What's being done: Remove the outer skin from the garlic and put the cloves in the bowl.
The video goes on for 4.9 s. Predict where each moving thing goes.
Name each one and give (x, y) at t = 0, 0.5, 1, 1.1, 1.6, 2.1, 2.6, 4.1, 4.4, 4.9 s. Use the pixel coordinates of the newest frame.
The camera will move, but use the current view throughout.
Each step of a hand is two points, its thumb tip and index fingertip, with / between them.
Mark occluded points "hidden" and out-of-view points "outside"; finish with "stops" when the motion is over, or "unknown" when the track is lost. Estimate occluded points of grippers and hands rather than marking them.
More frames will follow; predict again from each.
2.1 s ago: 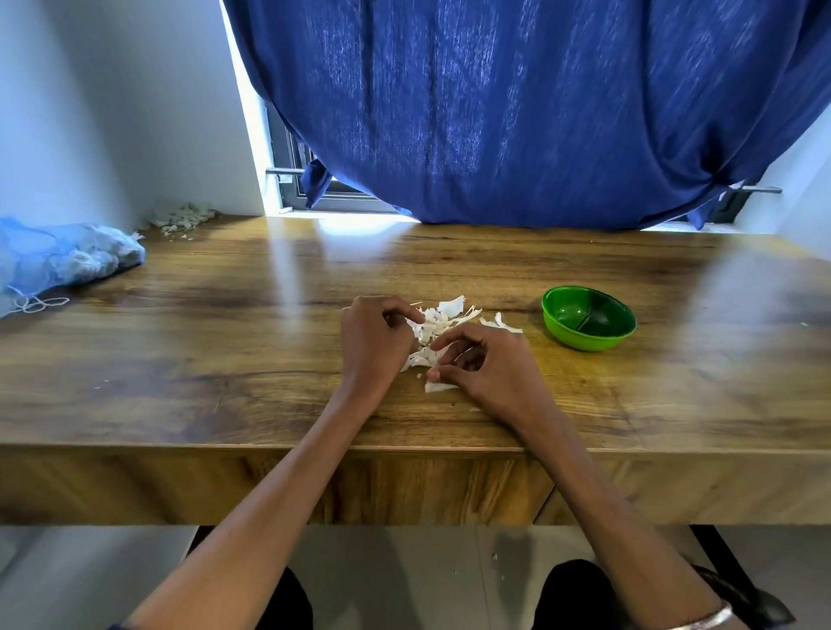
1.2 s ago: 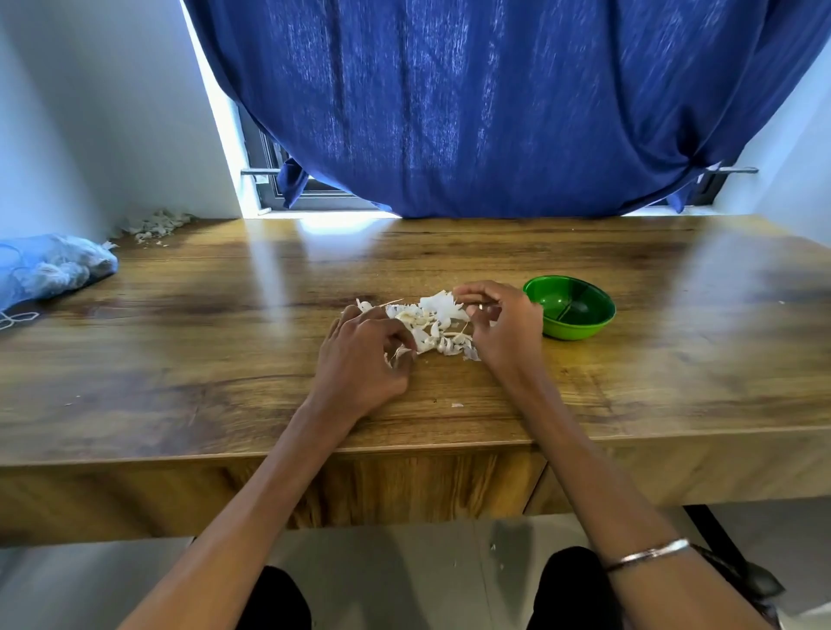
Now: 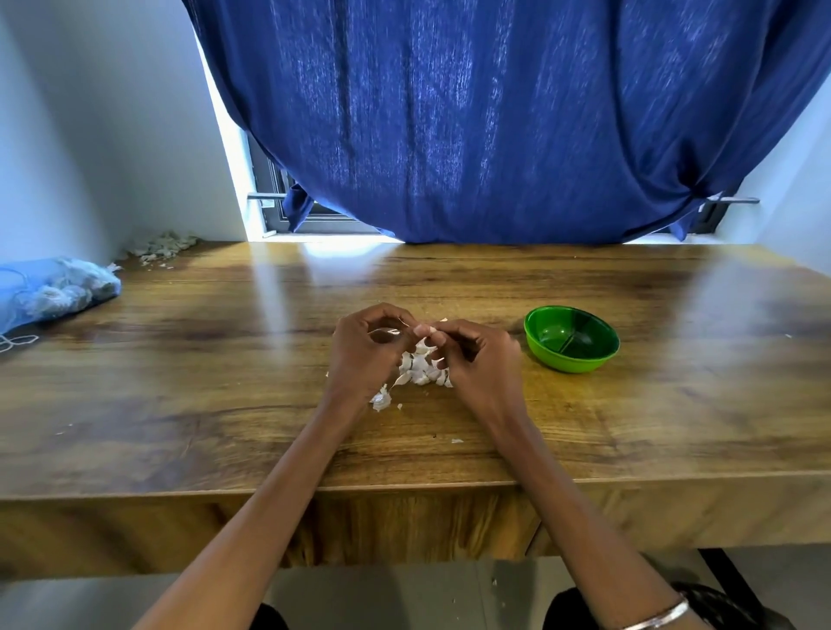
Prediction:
garlic clove: (419, 330) (421, 334) (422, 332) (423, 332) (436, 328) (438, 326) (430, 333) (425, 331) (427, 329) (439, 324)
left hand: (429, 328)/(418, 326) (423, 330)/(420, 335) (408, 332)/(415, 334) (405, 329)/(415, 325) (403, 336)/(415, 316) (428, 335)/(429, 330) (413, 335)/(425, 339) (400, 335)/(413, 323) (403, 333)/(412, 320) (418, 344)/(424, 323)
right hand: (434, 335)/(427, 324) (426, 342)/(421, 332) (423, 340)/(420, 333) (423, 338)/(420, 331) (438, 331)/(438, 321) (439, 331)/(437, 313) (432, 339)/(432, 329) (431, 338)/(427, 328) (434, 335)/(434, 325) (449, 327)/(446, 323)

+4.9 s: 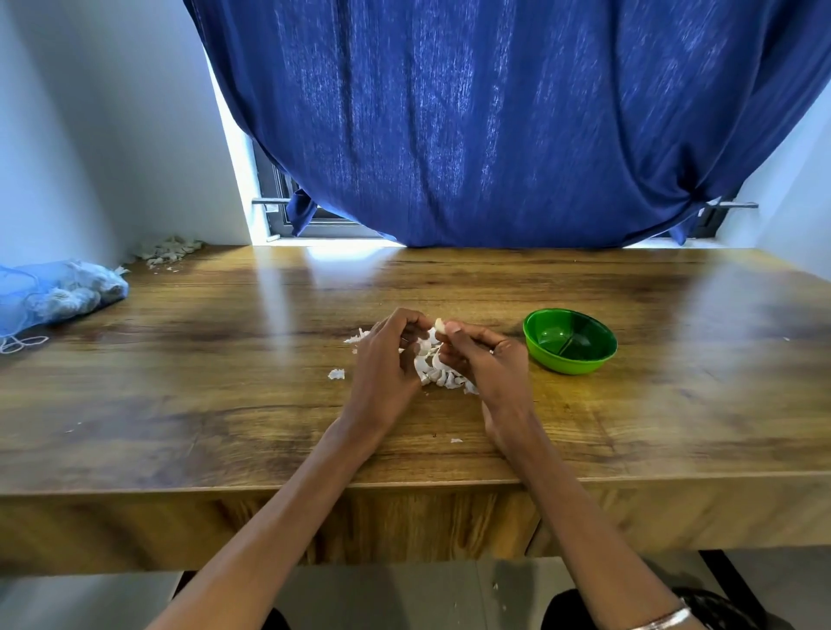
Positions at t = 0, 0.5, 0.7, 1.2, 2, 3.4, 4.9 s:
garlic clove: (439, 326) (428, 330) (426, 334) (423, 344) (436, 337) (433, 338) (434, 344)
left hand: (419, 346)/(425, 324) (423, 329)/(424, 322) (422, 335)/(423, 328) (419, 342)/(427, 344) (428, 336)/(436, 335) (430, 339)/(429, 330) (403, 346)/(425, 344)
right hand: (449, 329)/(446, 325) (430, 338)/(432, 328) (427, 342)/(427, 332) (422, 353)/(420, 346) (431, 349)/(429, 346) (437, 344)/(432, 334) (434, 348)/(434, 346)

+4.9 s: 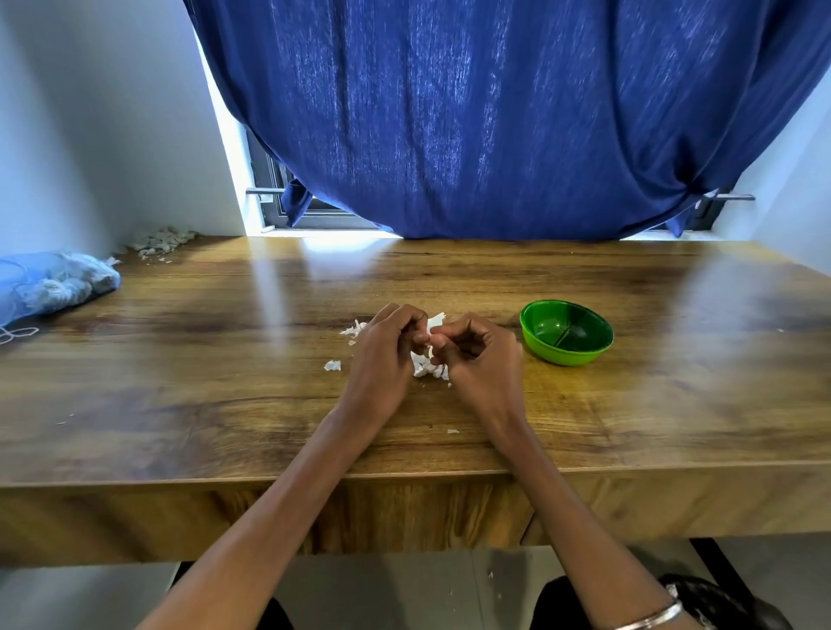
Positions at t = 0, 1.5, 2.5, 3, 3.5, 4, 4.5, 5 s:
garlic clove: (431, 335) (436, 330) (427, 343) (426, 347) (438, 340) (440, 332) (449, 322) (447, 325)
left hand: (400, 337)/(421, 335) (435, 335)/(427, 326) (415, 346)/(421, 340) (406, 354)/(421, 348) (409, 337)/(431, 332) (405, 338)/(433, 324) (416, 334)/(420, 328) (422, 327)/(430, 314)
right hand: (431, 339)/(431, 337) (431, 336)/(437, 329) (428, 350)/(429, 348) (416, 355)/(425, 356) (430, 346)/(430, 339) (437, 341)/(434, 330) (450, 327)/(449, 322) (446, 332)/(447, 322)

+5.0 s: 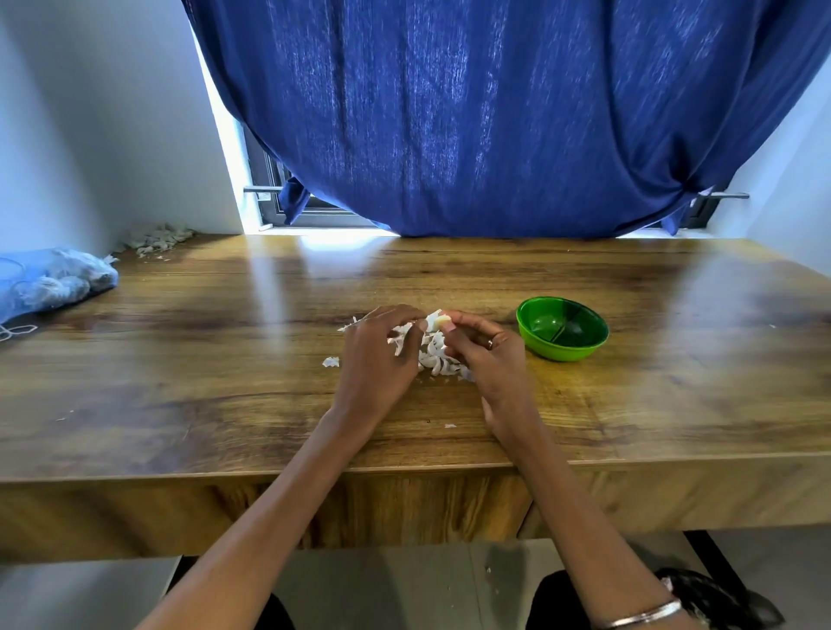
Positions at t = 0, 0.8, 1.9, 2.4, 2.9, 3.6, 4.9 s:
garlic clove: (444, 321) (430, 337) (432, 334) (429, 333) (430, 330) stops
left hand: (420, 323)/(427, 311) (420, 336)/(425, 329) (423, 325)/(426, 332) (421, 329)/(425, 332) (422, 330)/(426, 335) (420, 330)/(425, 338) (419, 327)/(420, 324)
right hand: (443, 328)/(444, 318) (433, 343)/(430, 336) (440, 340)/(435, 328) (424, 338)/(430, 326) (432, 340)/(435, 327) (438, 335)/(434, 332) (444, 326)/(443, 323)

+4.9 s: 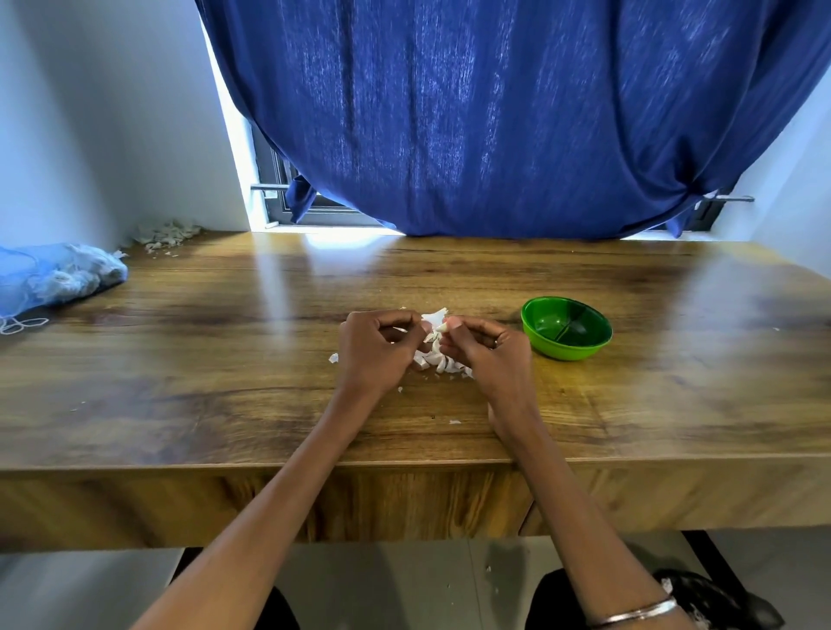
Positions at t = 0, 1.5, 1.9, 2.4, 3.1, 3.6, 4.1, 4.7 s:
left hand: (425, 324)/(426, 322) (422, 333)/(435, 337) (427, 323)/(435, 316) (430, 326)/(432, 312) (438, 338)/(435, 336) (435, 333)/(437, 333) (432, 338)/(434, 339) (429, 338)/(430, 336)
right hand: (450, 324)/(449, 321) (451, 333)/(444, 336) (454, 328)/(449, 326) (439, 337)/(441, 330) (429, 342)/(435, 338) stops

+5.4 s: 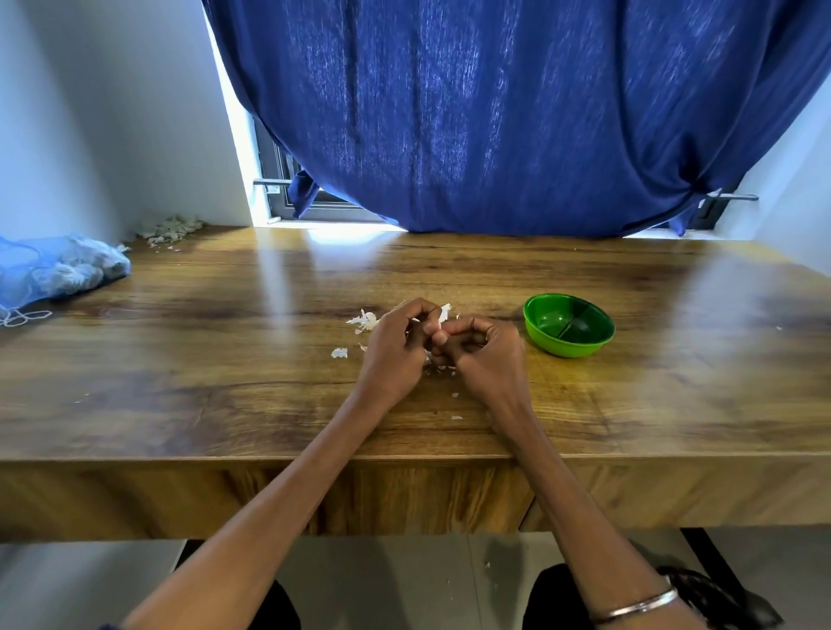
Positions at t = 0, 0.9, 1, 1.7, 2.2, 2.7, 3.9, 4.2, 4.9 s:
left hand: (428, 327)/(433, 333) (407, 317)/(421, 317) (413, 320)/(418, 313) (441, 328)/(442, 319) (425, 327)/(433, 328) (413, 334)/(429, 329) (431, 332)/(433, 322) (438, 330)/(437, 324) (433, 327)/(427, 323)
right hand: (436, 339)/(439, 335) (448, 329)/(445, 319) (451, 329)/(447, 318) (445, 328)/(446, 320) (439, 338)/(437, 327) (449, 328)/(449, 318) (446, 334)/(441, 319) (448, 333)/(441, 319) (435, 341)/(434, 318)

